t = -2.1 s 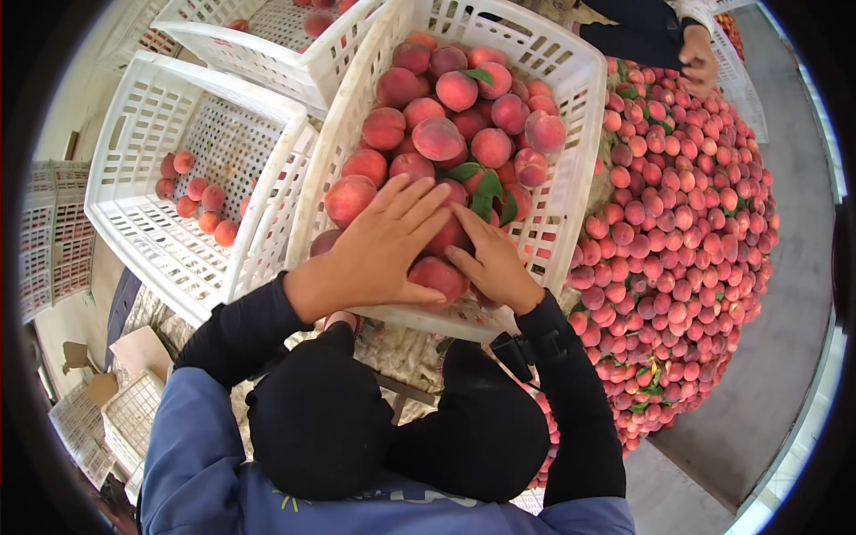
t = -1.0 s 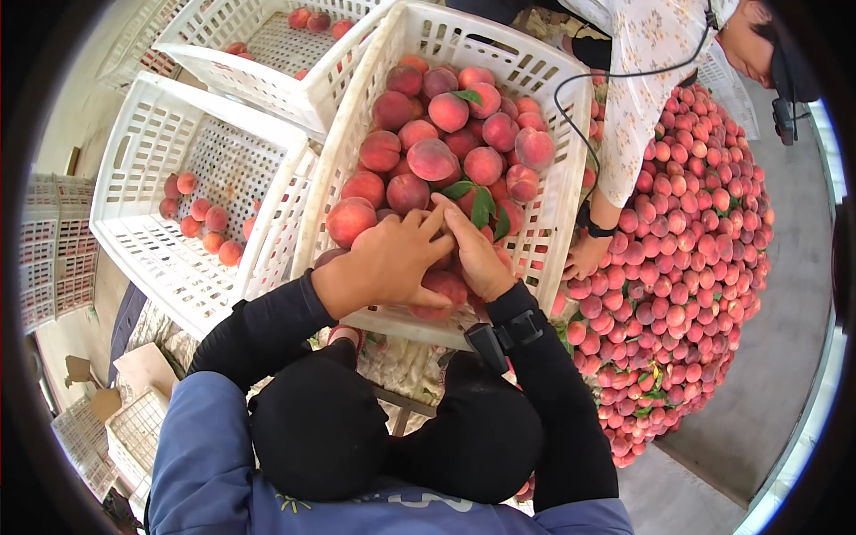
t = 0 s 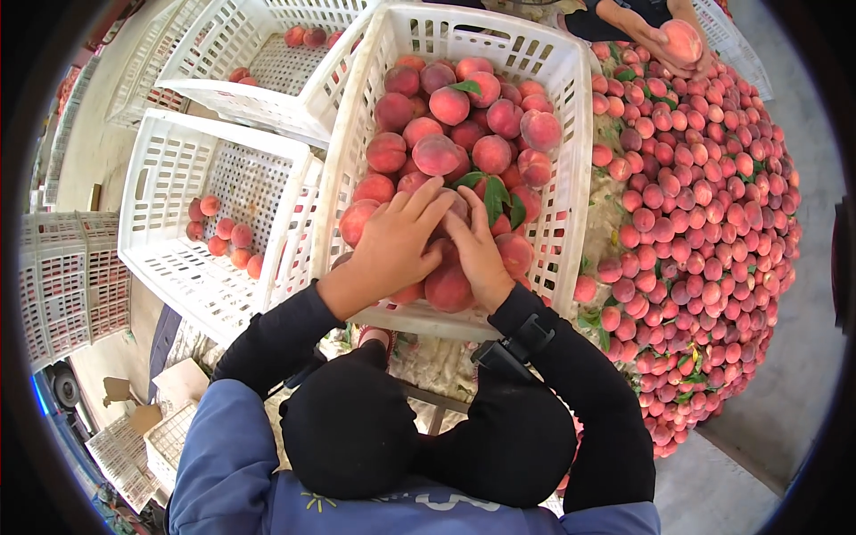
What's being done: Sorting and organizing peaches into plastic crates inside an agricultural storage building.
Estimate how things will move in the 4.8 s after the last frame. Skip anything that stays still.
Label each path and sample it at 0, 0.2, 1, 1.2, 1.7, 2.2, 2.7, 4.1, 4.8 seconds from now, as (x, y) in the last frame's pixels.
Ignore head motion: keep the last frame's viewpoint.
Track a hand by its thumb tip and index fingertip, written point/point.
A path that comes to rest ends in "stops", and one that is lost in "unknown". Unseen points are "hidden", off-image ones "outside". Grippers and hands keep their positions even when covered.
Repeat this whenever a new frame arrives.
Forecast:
pale orange-red peach: hidden hidden (494, 117) (494, 117) (472, 126) (484, 222) (405, 237) stops
pink and yellow peach: (540, 130) (540, 130) (540, 130) (540, 130) (540, 130) (540, 130) (540, 130) (534, 129) (527, 215)
left hand: (433, 244)/(449, 196) (454, 231)/(476, 191) (457, 281)/(476, 208) (459, 282)/(475, 210) (459, 279)/(474, 210) (463, 271)/(474, 204) (467, 267)/(487, 205) (468, 268)/(486, 205) (475, 265)/(488, 205)
right hand: (456, 212)/(460, 192) (482, 199)/(464, 186) (485, 202)/(462, 198) (520, 197)/(508, 181) (466, 141)/(472, 106) (489, 246)/(489, 196) (525, 154)/(532, 119) (534, 160)/(530, 120) (534, 235)/(526, 198)

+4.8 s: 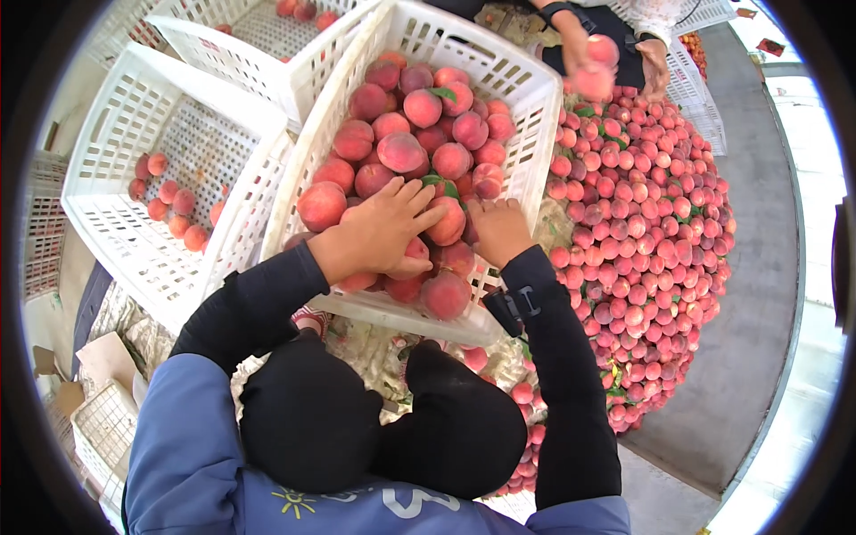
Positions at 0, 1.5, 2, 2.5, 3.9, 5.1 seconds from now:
pink and yellow peach: (475, 222) (444, 206) stops
large dusky red peach: (401, 152) (356, 177) (358, 176) (407, 205) stops
left hand: (422, 262)/(443, 207) (354, 258)/(385, 228) (352, 261)/(382, 227) (367, 256)/(389, 212) (371, 215)/(381, 167) (389, 174)/(417, 125)
right hand: (476, 242)/(474, 206) (362, 175)/(355, 150) (354, 189)/(356, 146) (403, 147)/(393, 126) (453, 89)/(478, 59) (419, 152)/(422, 122)

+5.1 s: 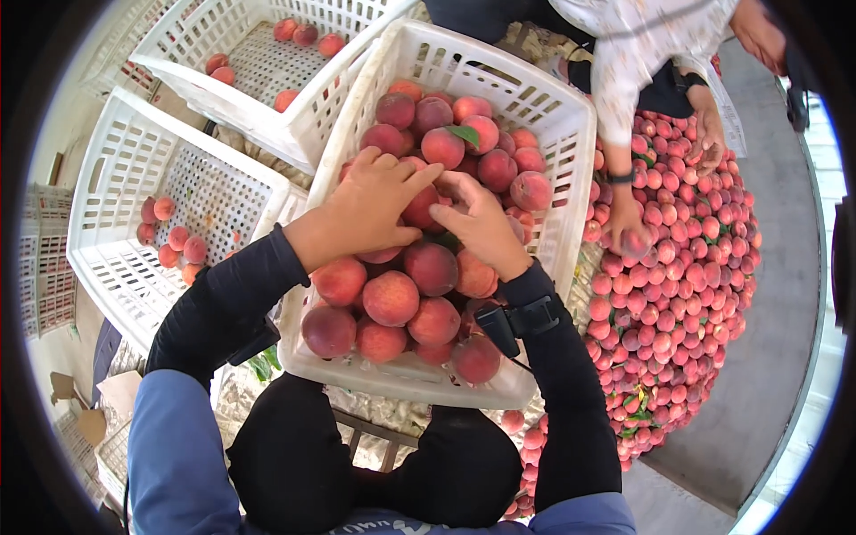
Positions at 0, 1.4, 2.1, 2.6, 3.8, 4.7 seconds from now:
dark purplish peach: hidden (481, 160) (453, 175) (532, 200) (504, 227) (504, 227)
left hand: (411, 230)/(438, 174) (428, 275)/(460, 216) (428, 275)/(459, 217) (431, 275)/(461, 217) (440, 276)/(461, 219) (427, 272)/(457, 218)
right hand: (443, 205)/(444, 168) (512, 218)/(505, 198) (445, 187)/(460, 155) (522, 218)/(533, 172) (537, 192)/(544, 175) (453, 133)/(451, 97)

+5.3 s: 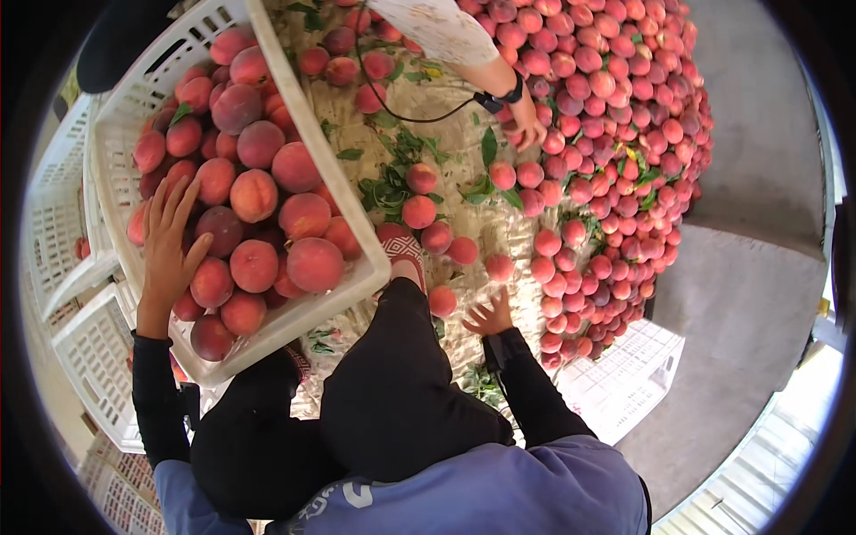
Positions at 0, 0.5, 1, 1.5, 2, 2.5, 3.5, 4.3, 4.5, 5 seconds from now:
small red peach: (441, 301) (420, 143) hidden hidden hidden hidden hidden hidden hidden hidden
pink-red peach: (146, 154) (146, 154) (146, 154) (155, 151) (165, 164) hidden hidden hidden hidden hidden
rosy peach: hidden hidden hidden hidden (81, 210) (81, 210) (81, 210) (163, 153) (157, 170) (164, 162)
left hand: (204, 235)/(194, 179) (201, 235)/(189, 178) (225, 238)/(203, 180) (238, 231)/(216, 183) (240, 230)/(215, 178) (200, 219)/(170, 171) (189, 215)/(173, 183) (218, 157)/(186, 117) (223, 162)/(194, 119) (226, 159)/(189, 109)
right hand: (503, 282)/(491, 295) (423, 150)/(430, 136) (378, 101)/(350, 95) (162, 161)/(149, 135) (161, 155)/(163, 141) (148, 144)/(146, 155) (180, 145)/(179, 118) (248, 117)/(227, 96) (229, 122)/(218, 96) (226, 128)/(223, 97)

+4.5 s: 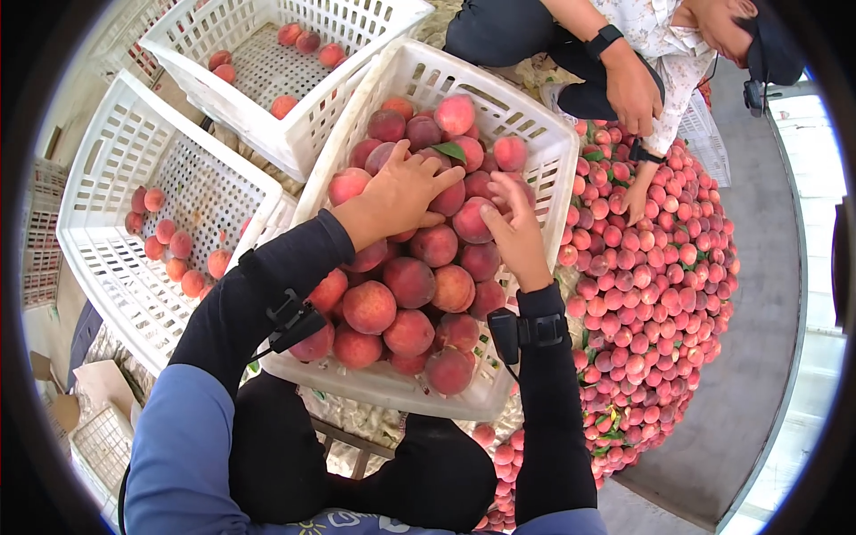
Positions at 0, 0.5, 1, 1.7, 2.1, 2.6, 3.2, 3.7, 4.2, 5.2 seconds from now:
bright pink peach: (455, 114) (455, 114) (453, 113) (507, 239) (513, 234) stops
pink and purple peach: hidden hidden hidden hidden hidden hidden (571, 111) (571, 111) (476, 164) (492, 129)
left hand: (435, 222)/(459, 174) (447, 229)/(478, 175) (453, 257)/(488, 210) (451, 254)/(490, 210) (456, 249)/(493, 201) (387, 166)/(399, 145) (383, 173)/(398, 139) (407, 181)/(415, 149) (409, 185)/(416, 163) (410, 188)/(412, 151)
right hand: (479, 215)/(487, 185) (470, 213)/(485, 188) (444, 129)/(460, 92) (508, 246)/(511, 209) (536, 222)/(547, 192) (508, 273)/(528, 240) (506, 274)/(510, 265) (513, 282)/(515, 275) (468, 171)/(491, 149) (481, 121)/(500, 110)

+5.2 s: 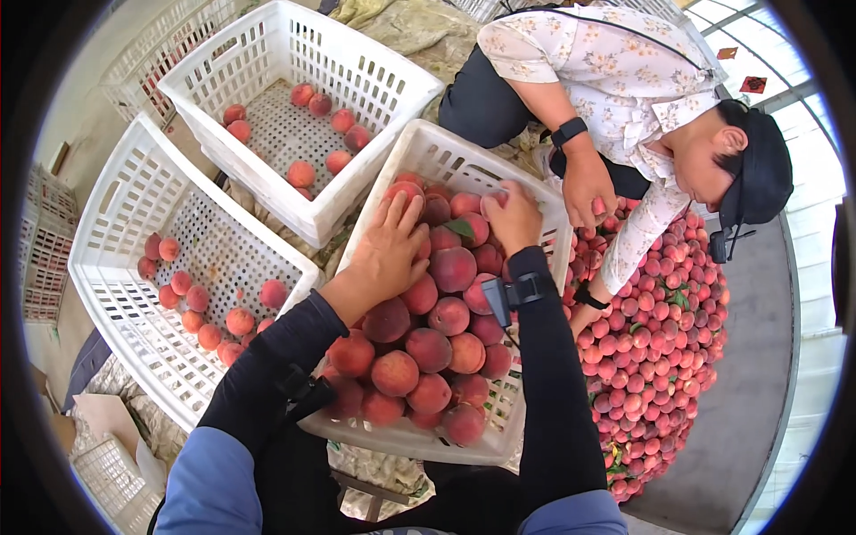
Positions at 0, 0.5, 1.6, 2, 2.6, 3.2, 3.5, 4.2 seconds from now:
pink and purple peach: (496, 205) (468, 200) (477, 226) (479, 234) stops
pink peach: hidden hidden hidden (495, 205) (495, 205) (501, 208) (516, 220) (494, 257)
left hand: (425, 263)/(426, 228) (424, 261)/(425, 228) (429, 245)/(456, 202) (428, 245)/(456, 202) (462, 274)/(483, 221) stops
right hand: (486, 196)/(503, 184) (460, 217)/(478, 185) (576, 236)/(542, 224) (522, 208)/(506, 203) (505, 217)/(498, 202) (496, 210)/(510, 192) (507, 227)/(526, 207) (486, 258)/(499, 225)

